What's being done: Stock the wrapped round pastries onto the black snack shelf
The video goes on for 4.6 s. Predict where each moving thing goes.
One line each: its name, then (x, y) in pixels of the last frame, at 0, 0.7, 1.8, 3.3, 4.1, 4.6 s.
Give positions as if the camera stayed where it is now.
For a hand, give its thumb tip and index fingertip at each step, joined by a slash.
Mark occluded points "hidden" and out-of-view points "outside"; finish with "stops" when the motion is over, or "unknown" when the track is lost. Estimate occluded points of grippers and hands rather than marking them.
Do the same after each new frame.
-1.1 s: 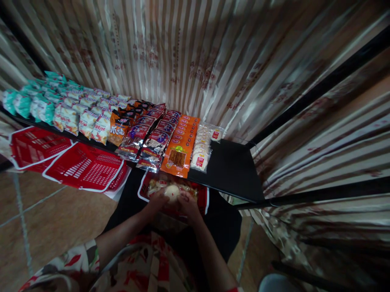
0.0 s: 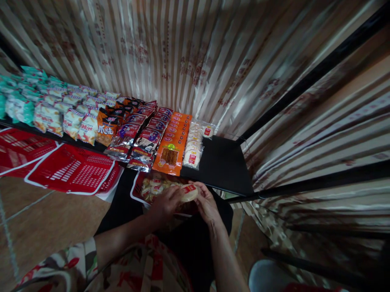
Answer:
wrapped round white pastry with red label: (189, 193) (193, 194) (209, 185) (218, 153) (214, 142) (212, 136)
left hand: (181, 203)/(187, 190) (184, 198)/(192, 193) (199, 174)/(205, 166) (222, 158)/(216, 154) (220, 149)/(218, 146) (218, 142)/(217, 141)
right hand: (192, 192)/(195, 186) (206, 187)/(204, 189) (216, 181)/(212, 177) (223, 154)/(223, 155) (219, 143)/(218, 144) (217, 138)/(216, 139)

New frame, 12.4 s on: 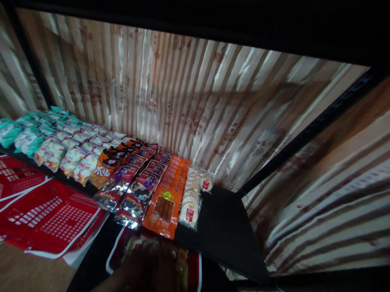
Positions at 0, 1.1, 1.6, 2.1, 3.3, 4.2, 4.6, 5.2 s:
wrapped round white pastry with red label: hidden hidden hidden hidden hidden (192, 259) (201, 256) (209, 245)
right hand: (155, 260)/(154, 249) (151, 280)/(149, 258) (159, 265)/(161, 253) (165, 263)/(168, 253) unknown

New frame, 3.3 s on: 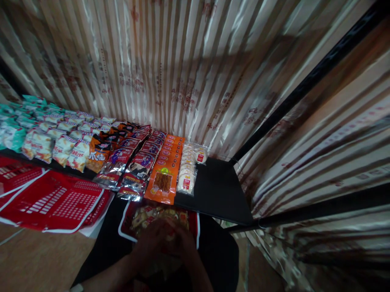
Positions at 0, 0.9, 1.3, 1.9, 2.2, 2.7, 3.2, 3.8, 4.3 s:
wrapped round white pastry with red label: hidden (190, 214) (198, 211) (204, 202) (206, 204) (214, 198) (214, 190) (211, 173) (206, 165)
left hand: (162, 237)/(172, 227) (181, 225)/(191, 216) (188, 221)/(199, 211) (195, 206)/(197, 193) (198, 207)/(202, 193) (204, 198)/(207, 186) (209, 198)/(212, 189) (215, 184)/(210, 177) (213, 174)/(207, 169)

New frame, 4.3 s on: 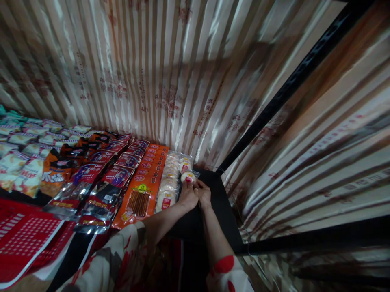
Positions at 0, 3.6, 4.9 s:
right hand: (193, 182)/(193, 180) (144, 269)/(141, 266) (151, 251)/(150, 246)

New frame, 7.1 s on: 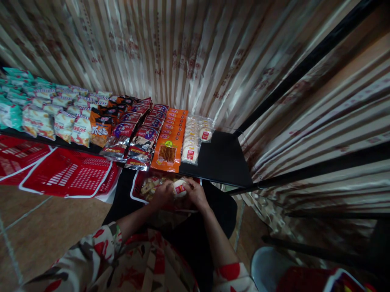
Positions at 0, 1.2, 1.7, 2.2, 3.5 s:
wrapped round white pastry with red label: (179, 188) (188, 181) (191, 179) (203, 177) (214, 152)
left hand: (172, 185)/(174, 185) (186, 184)/(184, 180) (189, 179)/(190, 175) (200, 175)/(204, 173) (215, 162)/(213, 155)
right hand: (184, 184)/(181, 182) (196, 183)/(193, 185) (199, 182)/(204, 177) (209, 178)/(207, 174) (220, 152)/(218, 153)

